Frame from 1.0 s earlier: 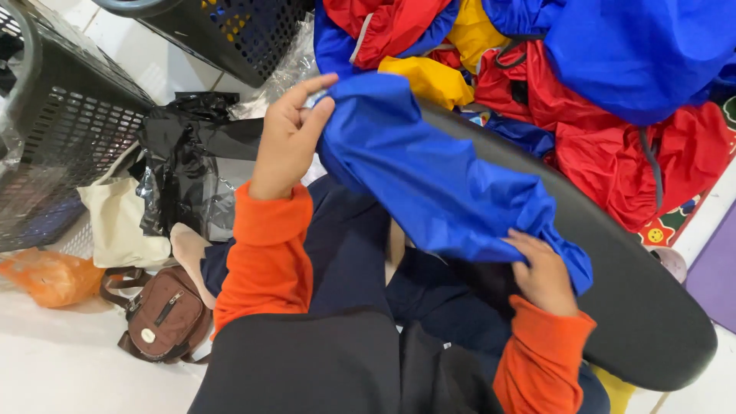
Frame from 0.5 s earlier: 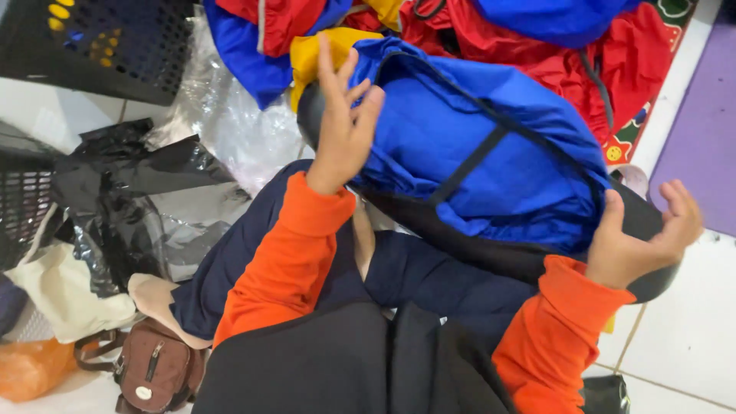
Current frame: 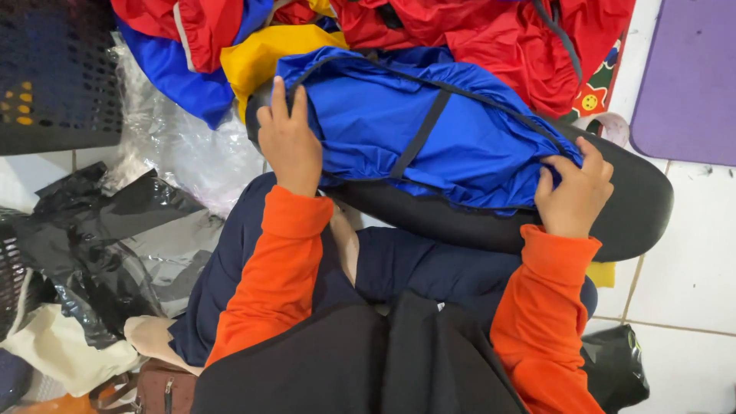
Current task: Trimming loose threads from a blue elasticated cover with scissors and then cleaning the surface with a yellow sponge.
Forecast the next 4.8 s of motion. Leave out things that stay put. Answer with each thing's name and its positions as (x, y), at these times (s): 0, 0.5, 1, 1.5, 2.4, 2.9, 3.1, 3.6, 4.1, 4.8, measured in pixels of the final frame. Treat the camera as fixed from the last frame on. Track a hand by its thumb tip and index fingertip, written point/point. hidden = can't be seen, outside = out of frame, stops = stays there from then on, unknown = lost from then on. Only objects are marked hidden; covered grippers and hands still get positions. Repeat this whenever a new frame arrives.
blue elasticated cover: (425, 132) (445, 153) (451, 133) (451, 145) (461, 145) (459, 162) (462, 168) (445, 153) (447, 155) (439, 157)
left hand: (298, 122)/(301, 88) (221, 130)/(225, 94) (256, 137)/(242, 124) (377, 222)/(374, 203) (374, 168)/(372, 154) (374, 189)/(374, 162) (474, 178)/(486, 140) (483, 181)/(489, 136) (478, 184)/(481, 133) (304, 136)/(259, 99)
right hand: (543, 173)/(544, 163) (687, 225)/(685, 193) (708, 246)/(706, 233) (624, 223)/(637, 216) (532, 206)/(535, 198) (539, 252)/(551, 234) (521, 209)/(533, 173) (517, 189)/(547, 163) (513, 185)/(544, 159) (510, 183)/(542, 156)

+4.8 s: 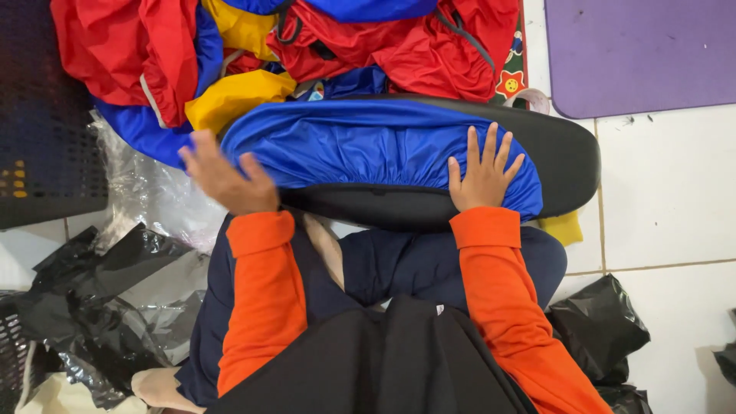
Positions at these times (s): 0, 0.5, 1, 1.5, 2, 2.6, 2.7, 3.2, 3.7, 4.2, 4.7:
blue elasticated cover: (379, 147) (376, 140) (379, 138) (400, 148) (408, 143) (390, 137) (388, 137) (383, 137) (382, 137) (382, 139) (358, 153)
left hand: (251, 151)/(206, 128) (431, 153)/(425, 100) (425, 148)/(426, 102) (468, 186)/(486, 137) (492, 202)/(506, 158) (436, 179)/(437, 157) (441, 168)/(443, 138) (433, 174)/(442, 152) (432, 172)/(441, 152) (280, 185)/(232, 176) (271, 184)/(263, 190)
right hand: (452, 158)/(471, 127) (448, 159)/(469, 127) (510, 180)/(537, 170) (553, 183)/(570, 169) (538, 156)/(558, 152) (436, 175)/(440, 150) (441, 180)/(437, 154) (447, 159)/(474, 125) (450, 155)/(477, 128) (454, 154)/(476, 129) (298, 178)/(298, 147)

